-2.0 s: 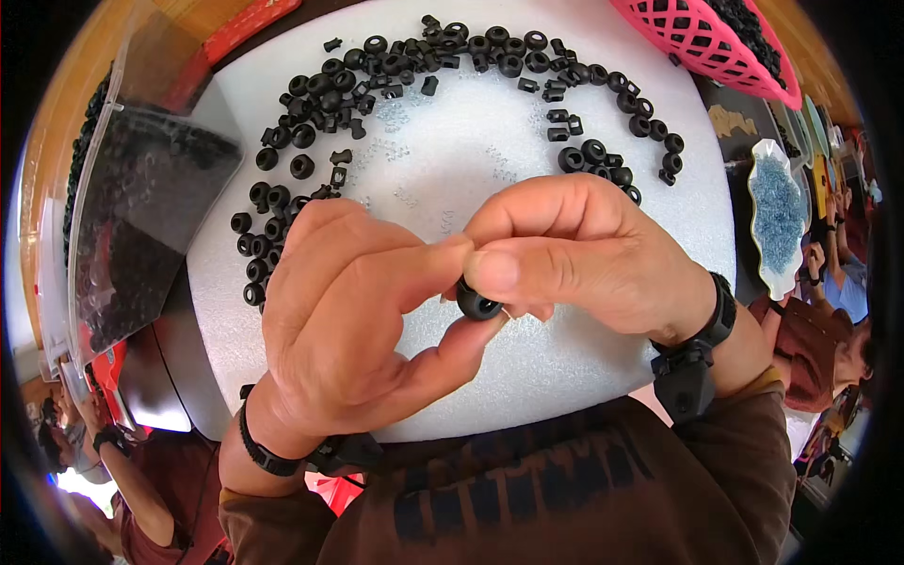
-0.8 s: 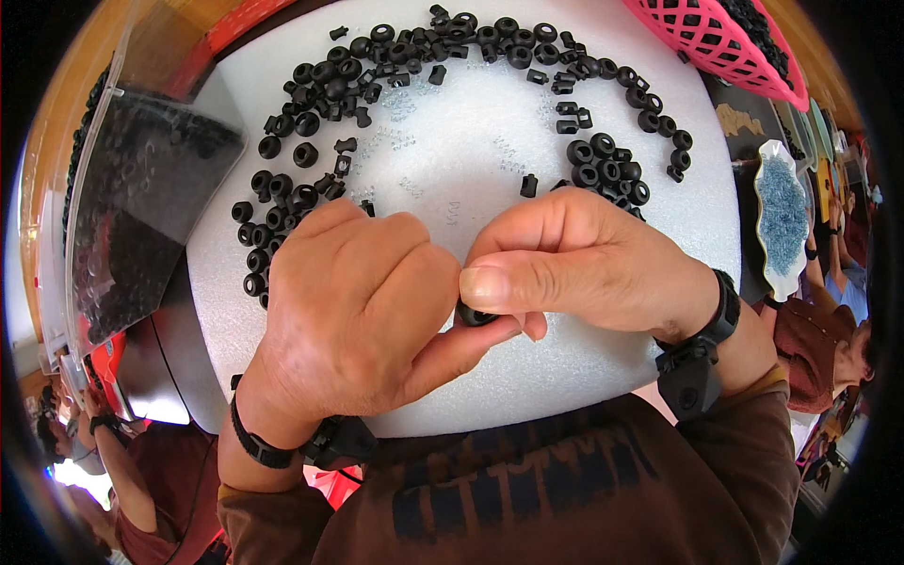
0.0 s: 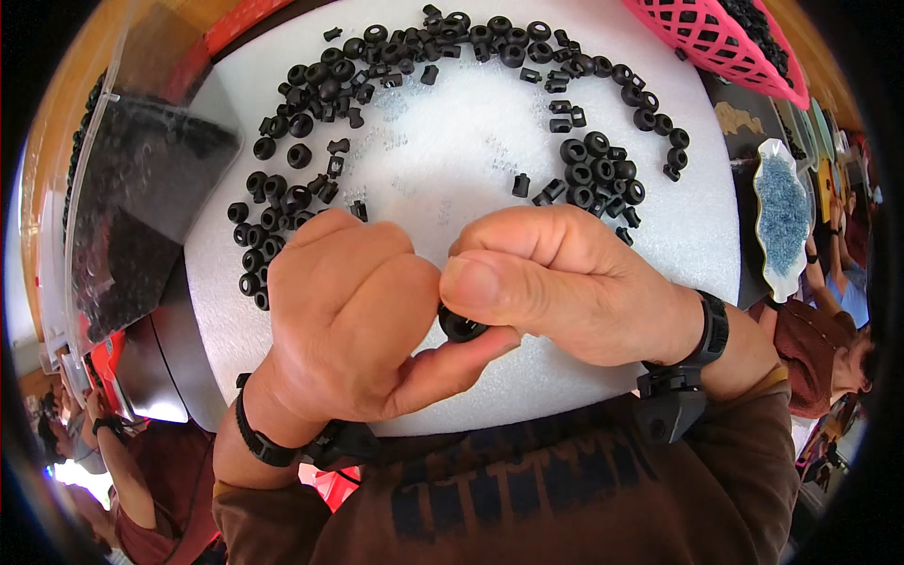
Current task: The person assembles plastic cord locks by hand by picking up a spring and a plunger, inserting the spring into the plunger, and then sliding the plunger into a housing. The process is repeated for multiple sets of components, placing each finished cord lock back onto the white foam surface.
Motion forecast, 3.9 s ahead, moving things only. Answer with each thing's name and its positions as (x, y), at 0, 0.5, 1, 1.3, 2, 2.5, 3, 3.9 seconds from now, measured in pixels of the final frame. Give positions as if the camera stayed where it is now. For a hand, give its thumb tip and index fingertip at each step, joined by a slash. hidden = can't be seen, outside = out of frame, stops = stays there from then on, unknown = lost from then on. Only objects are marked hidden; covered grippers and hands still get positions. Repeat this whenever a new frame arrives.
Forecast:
black round cord lock: (462, 322) (458, 304) (454, 292) (450, 288) (459, 324) (465, 305) (444, 281) (447, 274)
left hand: (476, 329)/(416, 293) (483, 323)/(425, 283) (436, 259)/(417, 291) (429, 245)/(407, 285) (441, 292)/(423, 295) (443, 272)/(428, 293) (413, 247)/(407, 285) (394, 242)/(411, 279)
right hand: (458, 274)/(465, 338) (466, 239)/(459, 324) (468, 240)/(474, 312) (469, 228)/(461, 311) (460, 248)/(463, 356) (475, 226)/(465, 332) (493, 205)/(461, 304) (476, 248)/(468, 292)

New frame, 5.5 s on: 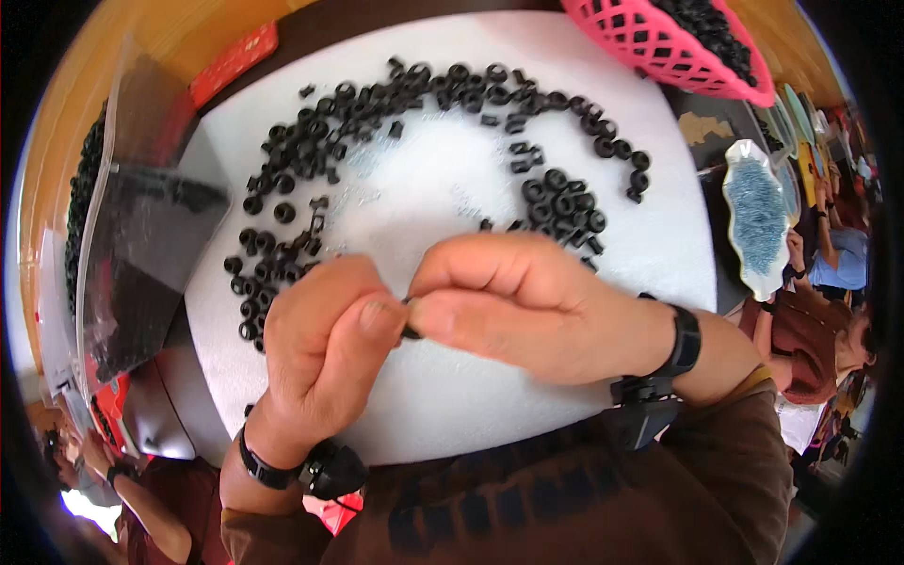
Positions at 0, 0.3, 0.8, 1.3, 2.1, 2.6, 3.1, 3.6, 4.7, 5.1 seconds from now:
black round cord lock: (411, 323) (399, 349) (424, 235) outside hidden hidden hidden hidden hidden hidden
black round cord lock housing: hidden hidden (359, 346) (359, 346) (359, 346) (359, 346) (359, 346) (359, 346) (394, 328) (406, 321)
bunch of black cord lock parts: (614, 145) (614, 145) (614, 145) (614, 145) (581, 161) (550, 177) (526, 190) stops
left hand: (402, 292)/(397, 318) (379, 315)/(368, 346) (281, 277)/(319, 334) (310, 267)/(325, 327) (320, 274)/(339, 314) (358, 299)/(338, 299) (352, 360)/(350, 329) (390, 313)/(379, 286) (341, 214)/(331, 200) (336, 225)/(330, 212)
right hand: (436, 295)/(454, 335) (423, 344)/(418, 345) (453, 226)/(433, 267) outside (596, 121)/(578, 89) (561, 95)/(527, 96) (559, 71)/(522, 54) (570, 50)/(512, 61) (427, 347)/(396, 325) (425, 334)/(401, 309)

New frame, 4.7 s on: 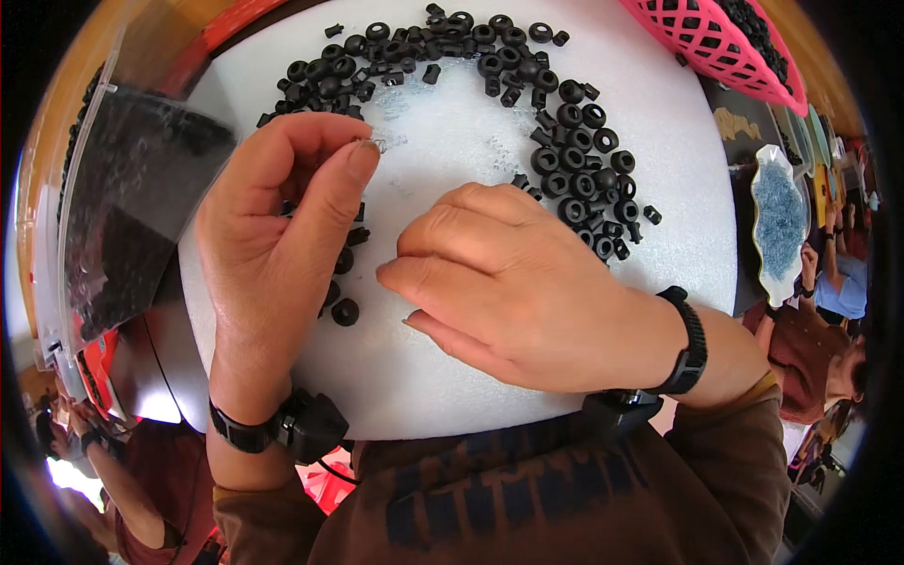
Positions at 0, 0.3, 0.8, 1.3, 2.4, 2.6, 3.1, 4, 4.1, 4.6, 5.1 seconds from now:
black round cord lock housing: (407, 287) (421, 281) (439, 300) (444, 285) (447, 248) (451, 247) (450, 236) (453, 261) (448, 257) (450, 237) (451, 256)
small metal spring: (379, 144) (375, 150) (407, 191) (421, 211) hidden hidden hidden hidden hidden (417, 240) (417, 209)
left hand: (365, 151)/(355, 135) (359, 161)/(353, 147) (392, 193)/(381, 181) (404, 217)/(411, 201) (425, 238)/(426, 258) (426, 241)/(422, 252) (432, 226)/(433, 237) (434, 245)/(390, 271) (427, 239)/(389, 264) (398, 250)/(407, 231) (395, 260)/(404, 256)
right hand: (444, 310)/(414, 282) (443, 296)/(420, 265) (430, 322)/(433, 266) (435, 308)/(431, 255) (465, 284)/(455, 228) (470, 277)/(458, 227) (474, 264)/(471, 221) (464, 273)/(459, 246) (462, 278)/(459, 246) (474, 256)/(459, 229) (473, 271)/(463, 249)

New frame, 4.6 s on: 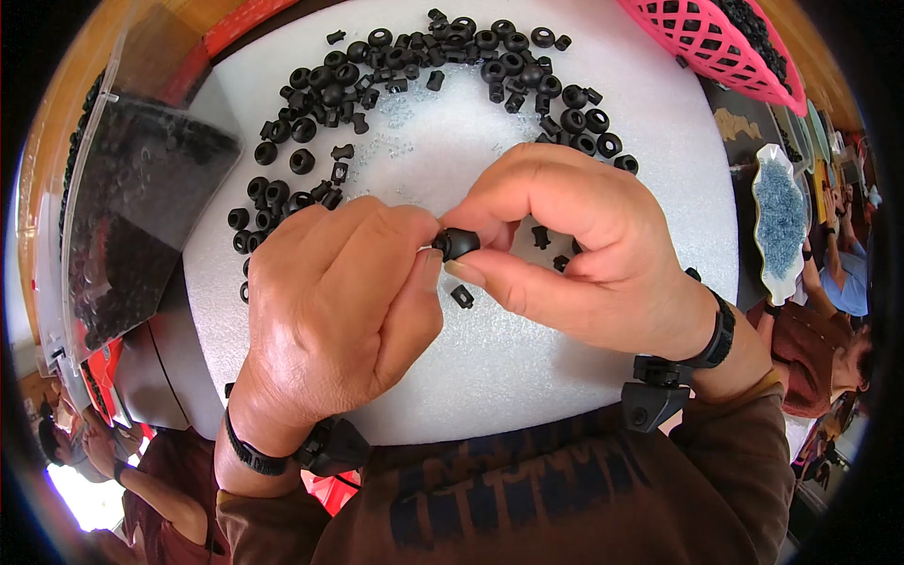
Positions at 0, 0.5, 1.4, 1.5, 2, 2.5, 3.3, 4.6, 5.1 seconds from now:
black round cord lock housing: (458, 244) (458, 264) (464, 269) (460, 269) (468, 277) (479, 287) hidden hidden (680, 372)
small metal spring: (427, 249) (426, 218) stops
left hand: (407, 258)/(417, 240) (404, 268)/(414, 265) (436, 265)/(421, 271) (431, 265)/(416, 271) (444, 263)/(416, 287) (454, 276)/(433, 312) (366, 306)/(378, 310) outside outside
right hand: (483, 264)/(469, 238) (482, 279)/(473, 258) (482, 290)/(474, 265) (481, 294)/(473, 267) (485, 309)/(491, 285) (489, 323)/(476, 300) outside outside (654, 402)/(624, 356)

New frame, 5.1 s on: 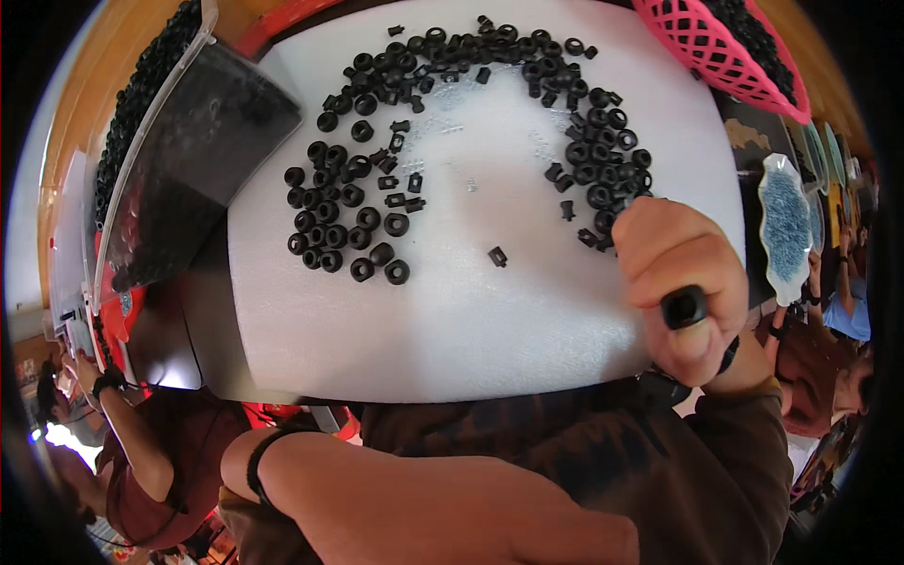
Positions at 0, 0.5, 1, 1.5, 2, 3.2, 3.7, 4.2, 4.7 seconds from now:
black round cord lock housing: (684, 307) (670, 295) (663, 276) (663, 271) (630, 237) (582, 271) (679, 234) (695, 199) (664, 155)
small metal spring: (472, 186) (472, 186) (472, 186) (472, 186) (472, 186) (582, 266) (686, 232) (702, 195) (666, 149)
black plastic plunger: hidden hidden hidden hidden (460, 229) hidden (602, 252) hidden hidden
left hand: outside outside/(620, 559) (549, 520)/(615, 498) (526, 490)/(590, 460) (438, 262)/(454, 217) (560, 290)/(562, 252) (452, 226)/(441, 115) (469, 229)/(482, 211) (360, 182)/(387, 141)
right hand: (663, 334)/(635, 292) (661, 326)/(629, 286) (653, 295)/(620, 271) (652, 287)/(619, 269) (633, 268)/(601, 244) (584, 303)/(579, 276) (693, 280)/(630, 224) (718, 232)/(639, 197) (678, 172)/(620, 164)

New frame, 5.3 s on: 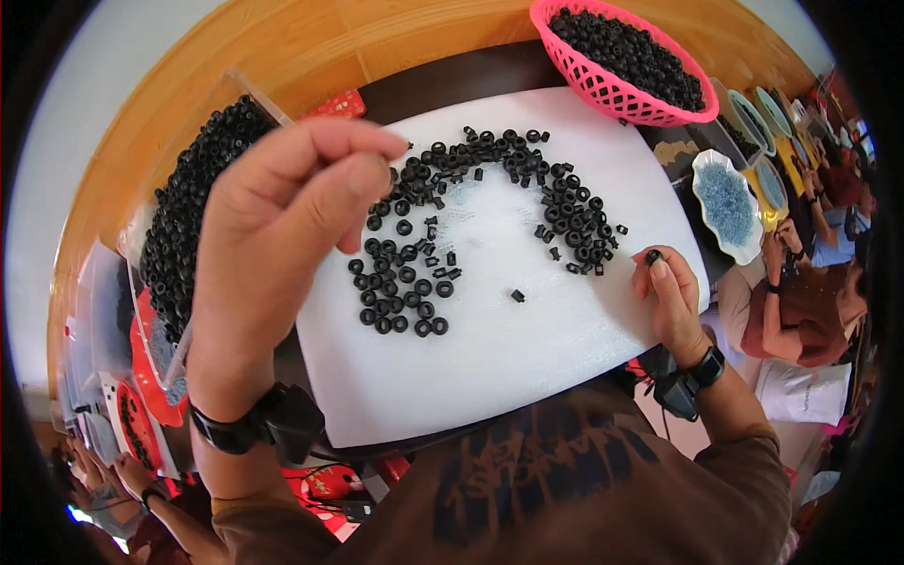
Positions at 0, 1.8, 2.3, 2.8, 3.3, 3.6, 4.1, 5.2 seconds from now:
black round cord lock housing: (654, 258) (517, 257) (525, 245) (533, 244) (534, 241) (530, 241) (521, 251) (518, 245)
small metal spring: hidden (507, 260) (513, 255) (518, 249) (524, 244) (520, 245) hidden hidden
black plastic plunger: hidden (489, 267) (503, 252) (506, 256) (483, 235) (490, 249) stops
left hand: (366, 164)/(389, 148) (486, 249)/(486, 247) (483, 248)/(503, 217) (516, 257)/(507, 226) (506, 235)/(493, 206) (511, 248)/(509, 214) (508, 247)/(493, 225) (500, 251)/(500, 221)
right hand: (656, 264)/(633, 263) (526, 262)/(506, 271) (528, 260)/(530, 251) (538, 257)/(527, 258) (543, 250)/(525, 251) (539, 250)/(522, 253) (530, 262)/(520, 258) (531, 252)/(524, 263)

